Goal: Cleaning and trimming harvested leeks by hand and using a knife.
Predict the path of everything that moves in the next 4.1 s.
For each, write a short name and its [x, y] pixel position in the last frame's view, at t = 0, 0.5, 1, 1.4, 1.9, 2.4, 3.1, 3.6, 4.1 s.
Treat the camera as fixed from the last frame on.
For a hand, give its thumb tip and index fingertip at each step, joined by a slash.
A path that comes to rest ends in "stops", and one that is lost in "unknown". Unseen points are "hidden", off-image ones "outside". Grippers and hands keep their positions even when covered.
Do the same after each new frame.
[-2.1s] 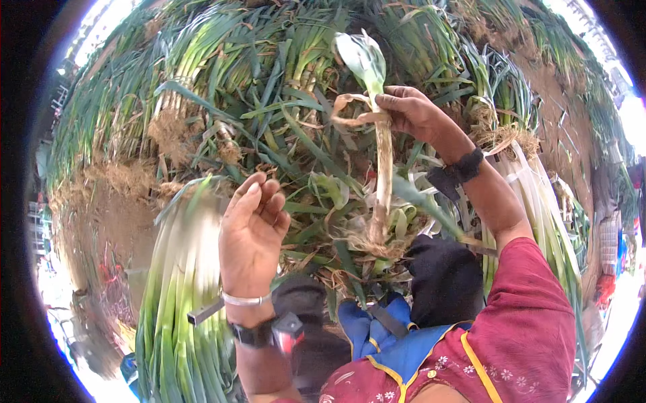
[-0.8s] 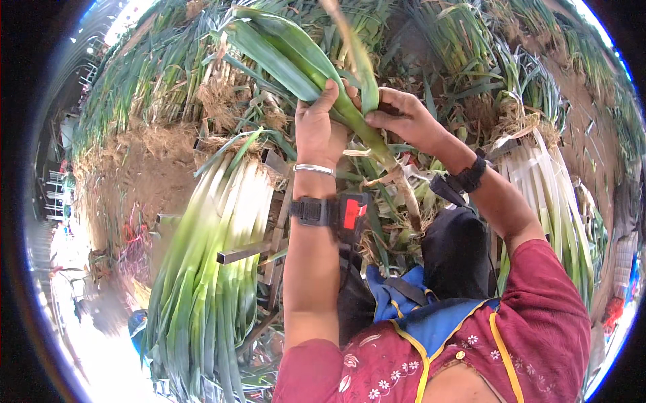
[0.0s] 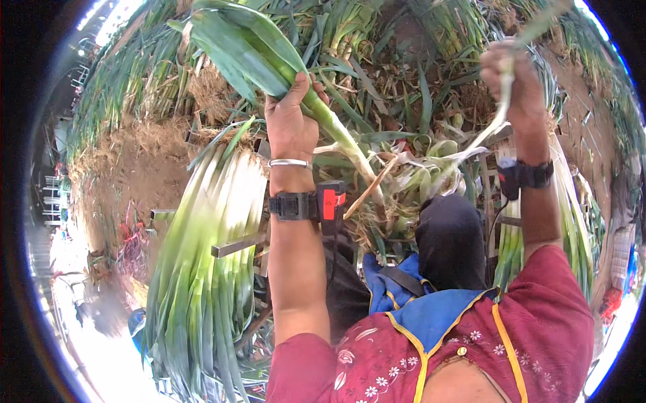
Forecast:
large leek with broad green leaves: [321, 113] [330, 108] [324, 107] [320, 109] [316, 109] [310, 114] [302, 117] [292, 123] [256, 133]
left hand: [305, 74]/[295, 69] [308, 68]/[301, 62] [288, 64]/[293, 67] [280, 66]/[291, 63] [271, 66]/[290, 68] [234, 83]/[290, 80] [213, 102]/[279, 80] [199, 111]/[259, 80] [162, 134]/[209, 104]
right hand: [495, 64]/[488, 55] [352, 130]/[344, 98] [343, 135]/[347, 107] [341, 139]/[351, 117] [339, 120]/[343, 114] [350, 110]/[346, 119] [350, 124]/[352, 128] [362, 129]/[371, 133] [417, 170]/[411, 164]

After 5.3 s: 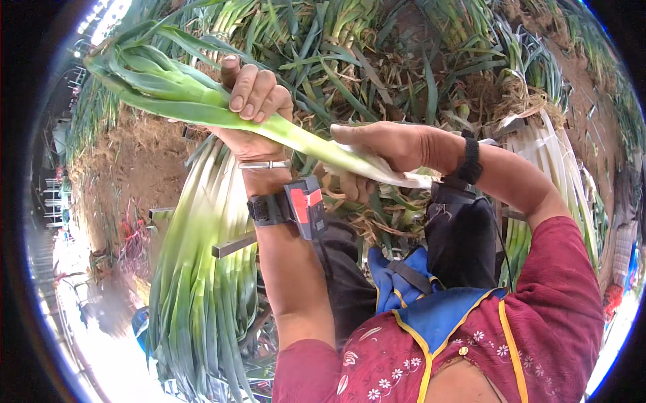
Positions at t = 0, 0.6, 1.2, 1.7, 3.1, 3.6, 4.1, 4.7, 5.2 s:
large leek with broad green leaves: [278, 129] [280, 135] [245, 150] [253, 132] [282, 80] [277, 85] [289, 82] stops
left hand: [199, 89]/[235, 58] [211, 85]/[230, 58] [151, 129]/[160, 117] [141, 171]/[169, 117] [181, 112]/[201, 95] [178, 111]/[198, 97] [193, 99]/[209, 89] [198, 97]/[210, 91] [199, 97]/[210, 94]
right hand: [333, 129]/[328, 177] [335, 136]/[332, 151] [436, 82]/[433, 96] [443, 138]/[449, 128] [474, 64]/[472, 66] [440, 107]/[441, 106] [397, 88]/[399, 71] [397, 81]/[400, 73] [397, 91]/[397, 82]

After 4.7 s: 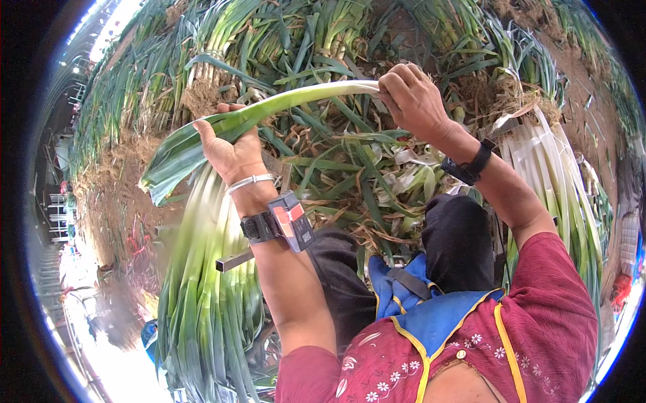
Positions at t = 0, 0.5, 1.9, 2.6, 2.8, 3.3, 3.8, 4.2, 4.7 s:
large leek with broad green leaves: [278, 103] [278, 104] [285, 104] [282, 98] [286, 99] [278, 96] [270, 105] [258, 116] [280, 113]
left hand: [193, 121]/[205, 115] [194, 121]/[204, 117] [208, 119]/[224, 109] [211, 118]/[229, 104] [210, 115]/[224, 109] [223, 106]/[220, 100] [207, 123]/[206, 120] [209, 119]/[205, 114] [247, 87]/[247, 81]
right hand: [382, 93]/[385, 85] [383, 103]/[382, 95] [385, 119]/[377, 108] [364, 98]/[361, 86] [366, 108]/[358, 97] [364, 104]/[364, 98] [426, 132]/[419, 126] [455, 135]/[455, 124] [336, 137]/[334, 114]

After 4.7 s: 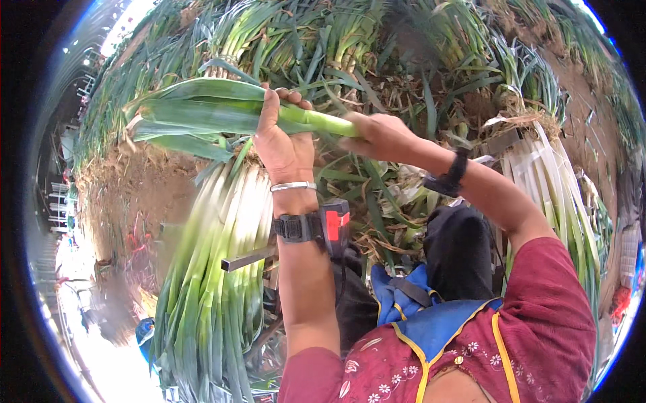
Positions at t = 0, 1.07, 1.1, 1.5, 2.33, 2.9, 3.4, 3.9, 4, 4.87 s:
large leek with broad green leaves: [298, 119] [354, 121] [359, 117] [362, 118] [363, 120] [366, 123] [370, 117] [372, 117] [374, 117] [363, 133]
left hand: [270, 91]/[269, 86] [354, 95]/[353, 85] [363, 96]/[360, 86] [379, 107]/[374, 99] [381, 110]/[376, 103] [380, 109]/[375, 100] [392, 116]/[388, 105] [390, 113]/[387, 103] [390, 112]/[388, 102] [364, 97]/[356, 93]
right hand: [348, 145]/[348, 124] [341, 57]/[338, 53] [332, 48]/[329, 43] [311, 29]/outside [295, 43]/[291, 45] [272, 45]/[278, 22] [326, 7]/[331, 5] [335, 4]/[328, 12] outside/[333, 10] [372, 171]/[368, 167]

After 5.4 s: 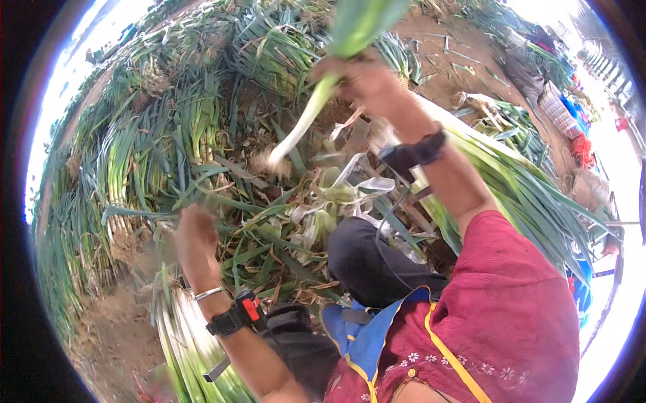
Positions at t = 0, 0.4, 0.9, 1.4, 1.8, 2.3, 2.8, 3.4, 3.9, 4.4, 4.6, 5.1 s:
large leek with broad green leaves: [335, 71] [527, 98] hidden hidden hidden hidden hidden hidden hidden hidden hidden hidden
long-bladed knife: [242, 172] [242, 172] [242, 172] [242, 172] [242, 172] [245, 177] [255, 129] [254, 128] [265, 117] [274, 131] [298, 166] [307, 182]
bundle of untrimmed leeks: [202, 126] [202, 126] [202, 126] [202, 126] [202, 126] [202, 126] [202, 126] [202, 126] [211, 128] [251, 134] [252, 143] [253, 147]
left hand: [183, 213]/[193, 209] [194, 219]/[200, 215] [197, 215]/[201, 212] [213, 235]/[211, 229] [238, 221]/[233, 216] [220, 179]/[207, 165] [262, 238]/[262, 233] [207, 187]/[196, 178] [222, 176]/[215, 177] [283, 187]/[279, 177] [282, 190]/[275, 177] [278, 182]/[272, 181]
right hand: [329, 67]/[319, 67] [522, 97]/[519, 93] [462, 46]/[454, 45] [249, 180]/[250, 178] [280, 190]/[282, 181] [282, 200]/[283, 190] [275, 170]/[270, 158] [271, 163]/[270, 154] [272, 150]/[281, 142] [304, 160]/[300, 154] [333, 195]/[329, 183] [347, 210]/[343, 199]

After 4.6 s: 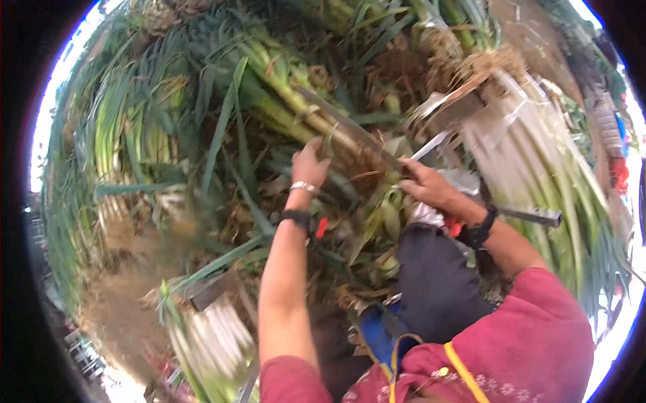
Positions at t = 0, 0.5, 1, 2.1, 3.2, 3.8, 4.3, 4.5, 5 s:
long-bladed knife: [363, 139] [369, 159] [353, 154] [354, 99] [354, 99] [354, 99] [354, 99] [354, 99] hidden
bundle of untrimmed leeks: [293, 96] [291, 99] [293, 99] [280, 102] [280, 102] [291, 102] [283, 106] [277, 105] [285, 107]
single leek with muddy stalk: hidden hidden hidden [279, 128] [280, 132] [262, 150] [262, 150] [262, 150] hidden
left hand: [327, 158]/[317, 138] [321, 145]/[313, 142] [323, 148]/[315, 144] unknown
right hand: [404, 184]/[398, 164] [413, 200]/[409, 184] [392, 187]/[389, 177] [316, 155]/[312, 145] [298, 154]/[296, 164] [338, 151]/[346, 115] [323, 134]/[323, 112] [316, 135]/[312, 115] [358, 114]/[350, 99]

